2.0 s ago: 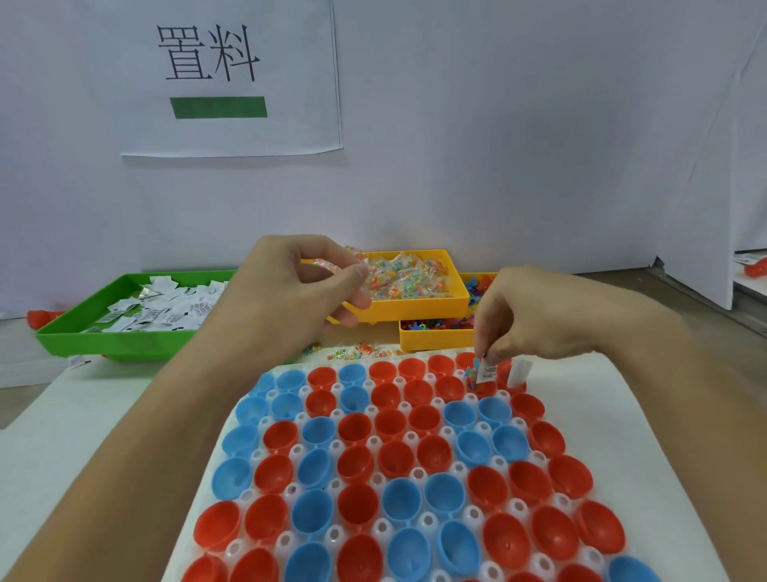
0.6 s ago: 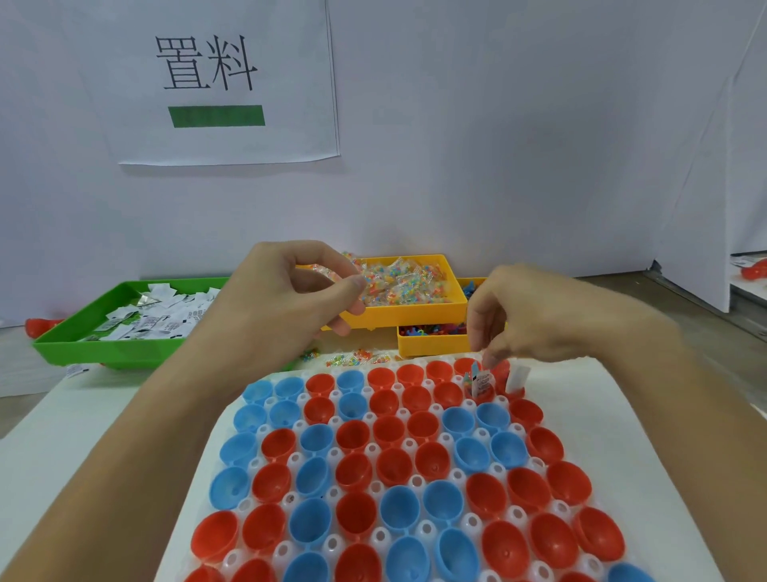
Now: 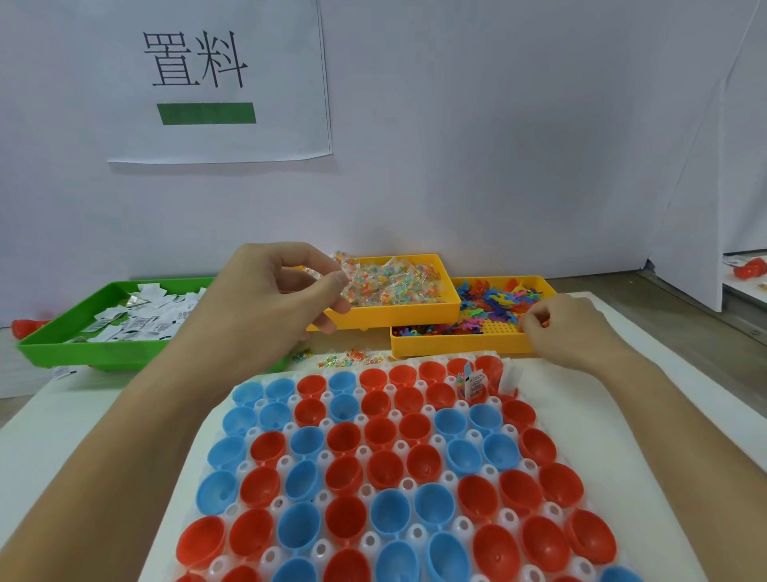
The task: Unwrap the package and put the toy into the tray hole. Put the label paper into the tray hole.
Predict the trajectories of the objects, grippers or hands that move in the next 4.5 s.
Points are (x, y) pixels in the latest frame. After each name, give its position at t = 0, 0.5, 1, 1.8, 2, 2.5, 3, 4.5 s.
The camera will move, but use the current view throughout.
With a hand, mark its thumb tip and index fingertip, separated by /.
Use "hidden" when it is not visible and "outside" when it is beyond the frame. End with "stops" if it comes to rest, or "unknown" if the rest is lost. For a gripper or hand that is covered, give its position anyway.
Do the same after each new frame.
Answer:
small blue plastic toy: hidden (519, 297) (447, 276) (399, 305) (395, 305) (391, 288) (404, 331) (438, 387)
left hand: (346, 269)/(351, 281) (350, 272)/(355, 287) (391, 309)/(394, 298) (387, 305)/(401, 309) (377, 295)/(389, 300) (391, 302)/(388, 279) (400, 329)/(397, 304) (378, 288)/(382, 289)
right hand: (529, 318)/(525, 336) (524, 301)/(517, 284) (446, 274)/(440, 251) (394, 284)/(394, 294) (403, 299)/(401, 311) (404, 299)/(399, 303) (405, 316)/(401, 323) (446, 301)/(445, 310)

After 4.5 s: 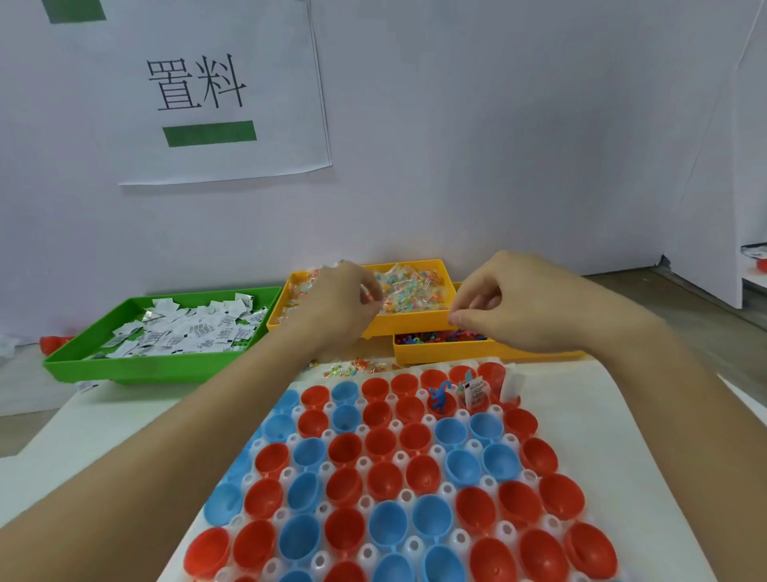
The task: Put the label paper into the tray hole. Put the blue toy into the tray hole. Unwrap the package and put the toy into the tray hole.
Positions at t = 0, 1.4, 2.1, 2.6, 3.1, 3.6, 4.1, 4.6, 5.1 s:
clear packet of colorful beads: hidden (358, 323) (358, 308) (359, 300) (375, 299) (368, 299) (417, 359) (426, 406) (429, 405)
left hand: (379, 297)/(383, 298) (368, 311)/(367, 317) (376, 312)/(366, 312) (372, 291)/(373, 301) (384, 294)/(381, 290) (388, 312)/(382, 304) (364, 326)/(365, 315) (254, 309)/(257, 307) (209, 307)/(213, 307)
right hand: (443, 311)/(442, 320) (378, 309)/(364, 320) (378, 306)/(376, 306) (376, 297)/(364, 301) (386, 280)/(387, 286) (388, 288)/(385, 286) (423, 342)/(421, 345) (426, 385)/(420, 394) (429, 378)/(419, 390)

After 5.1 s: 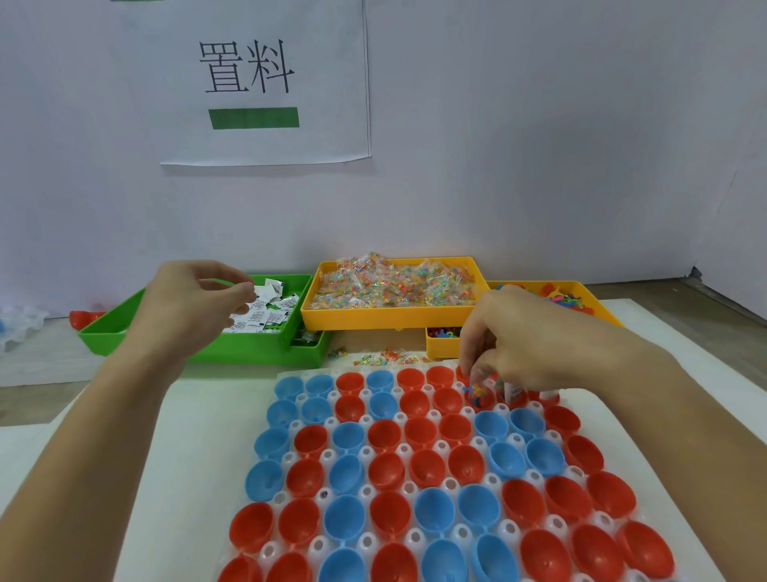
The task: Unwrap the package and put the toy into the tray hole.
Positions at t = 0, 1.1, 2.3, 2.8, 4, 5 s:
white printed paper label: hidden hidden (408, 279) (434, 296) (482, 393) (484, 398)
left hand: (250, 287)/(254, 287) (236, 291)/(253, 293) (418, 292)/(408, 267) (451, 314)/(437, 282) (420, 286)/(414, 279) (424, 302)/(424, 294)
right hand: (469, 370)/(461, 380) (478, 369)/(460, 383) (430, 306)/(413, 296) (436, 292)/(433, 297) (475, 376)/(467, 387) (479, 389)/(470, 391)

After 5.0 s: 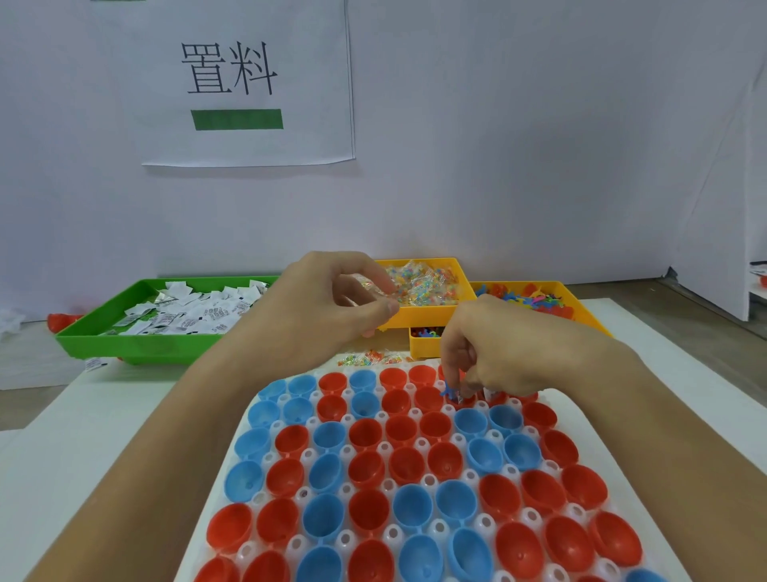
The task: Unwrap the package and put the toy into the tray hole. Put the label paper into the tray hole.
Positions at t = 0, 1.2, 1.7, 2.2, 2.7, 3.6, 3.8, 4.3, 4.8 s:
small red plastic toy: hidden hidden hidden (510, 322) (427, 295) (421, 335) (431, 367) (426, 383) (428, 388)
left hand: (403, 301)/(403, 293) (450, 356)/(452, 346) (451, 351)/(453, 343) (451, 352)/(453, 342) (435, 311)/(424, 291) (426, 332)/(428, 340) (410, 317)/(407, 332) (404, 317)/(401, 325) (385, 323)/(384, 328)
right hand: (459, 387)/(450, 389) (518, 311)/(519, 316) (525, 316)/(525, 343) (511, 317)/(506, 313) (429, 273)/(419, 266) (421, 322)/(415, 322) (428, 349)/(423, 351) (418, 365)/(413, 366) (427, 365)/(416, 363)

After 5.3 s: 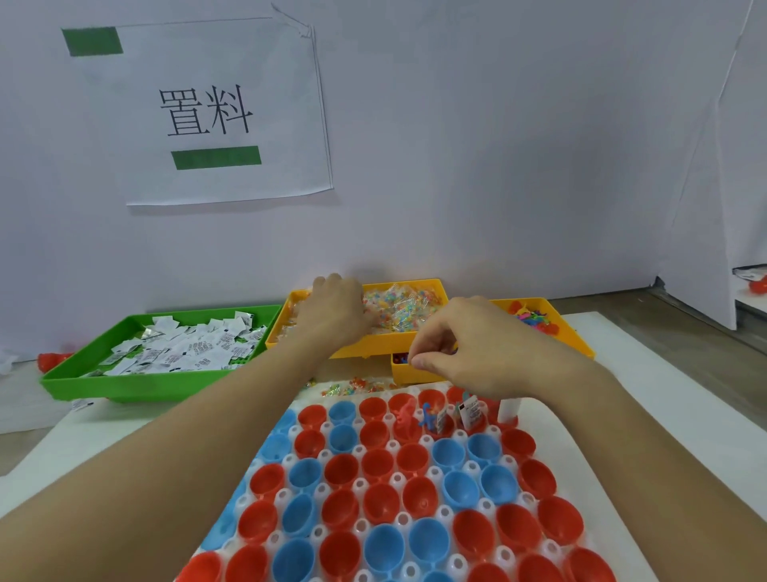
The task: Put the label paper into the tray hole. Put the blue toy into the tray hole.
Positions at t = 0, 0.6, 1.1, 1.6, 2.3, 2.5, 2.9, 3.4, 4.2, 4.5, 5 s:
clear packet of colorful beads: hidden (361, 299) (375, 331) (370, 337) (365, 335) (373, 337) (369, 343) (378, 370) (400, 428) (402, 431) (398, 436)
left hand: (376, 307)/(358, 296) (368, 289)/(363, 295) (372, 314)/(374, 323) (366, 350)/(379, 327) (357, 341)/(371, 332) (374, 334)/(381, 330) (381, 352)/(376, 337) (391, 382)/(377, 369) (355, 337)/(350, 341) (322, 336)/(325, 342) (217, 353)/(229, 377)
right hand: (407, 352)/(401, 361) (408, 346)/(403, 357) (380, 328)/(371, 319) (380, 342)/(375, 325) (373, 318)/(371, 328) (380, 323)/(376, 327) (379, 341)/(375, 330) (389, 358)/(379, 354) (409, 397)/(386, 416) (407, 401)/(386, 418) (404, 353)/(389, 366)

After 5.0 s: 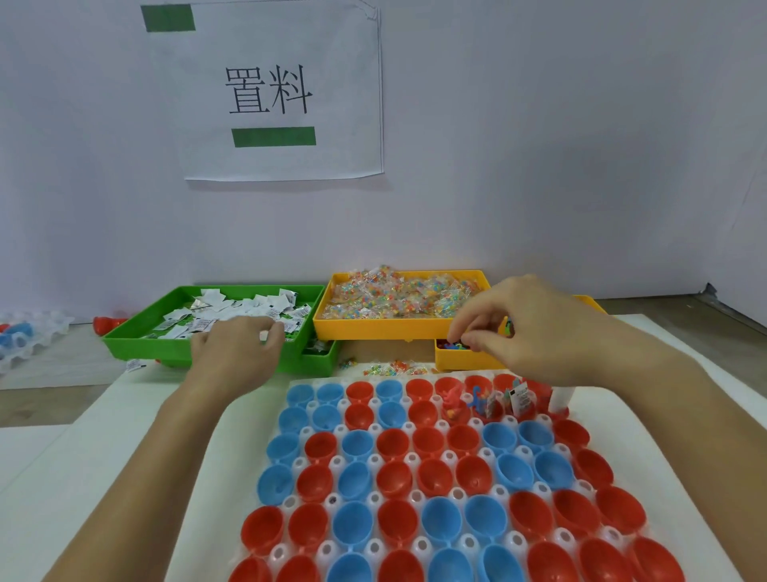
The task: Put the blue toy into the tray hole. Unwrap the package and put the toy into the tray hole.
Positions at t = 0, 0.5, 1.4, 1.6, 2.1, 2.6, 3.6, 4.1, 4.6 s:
white printed paper label: hidden (259, 323) (431, 283) (433, 288) (445, 295) (440, 318) (458, 397) (454, 404) (456, 404)
left hand: (268, 324)/(278, 349) (271, 308)/(274, 312) (435, 296)/(432, 289) (443, 294)/(440, 293) (437, 301)/(436, 309) (433, 309)/(432, 312) (411, 313)/(411, 320) (412, 316)/(412, 321) (407, 303)/(408, 310)
right hand: (459, 335)/(445, 346) (462, 325)/(447, 329) (425, 302)/(415, 291) (442, 281)/(436, 285) (454, 273)/(443, 276) (442, 306)/(440, 306) (450, 386)/(439, 382) (443, 392)/(442, 392) (539, 296)/(531, 307)

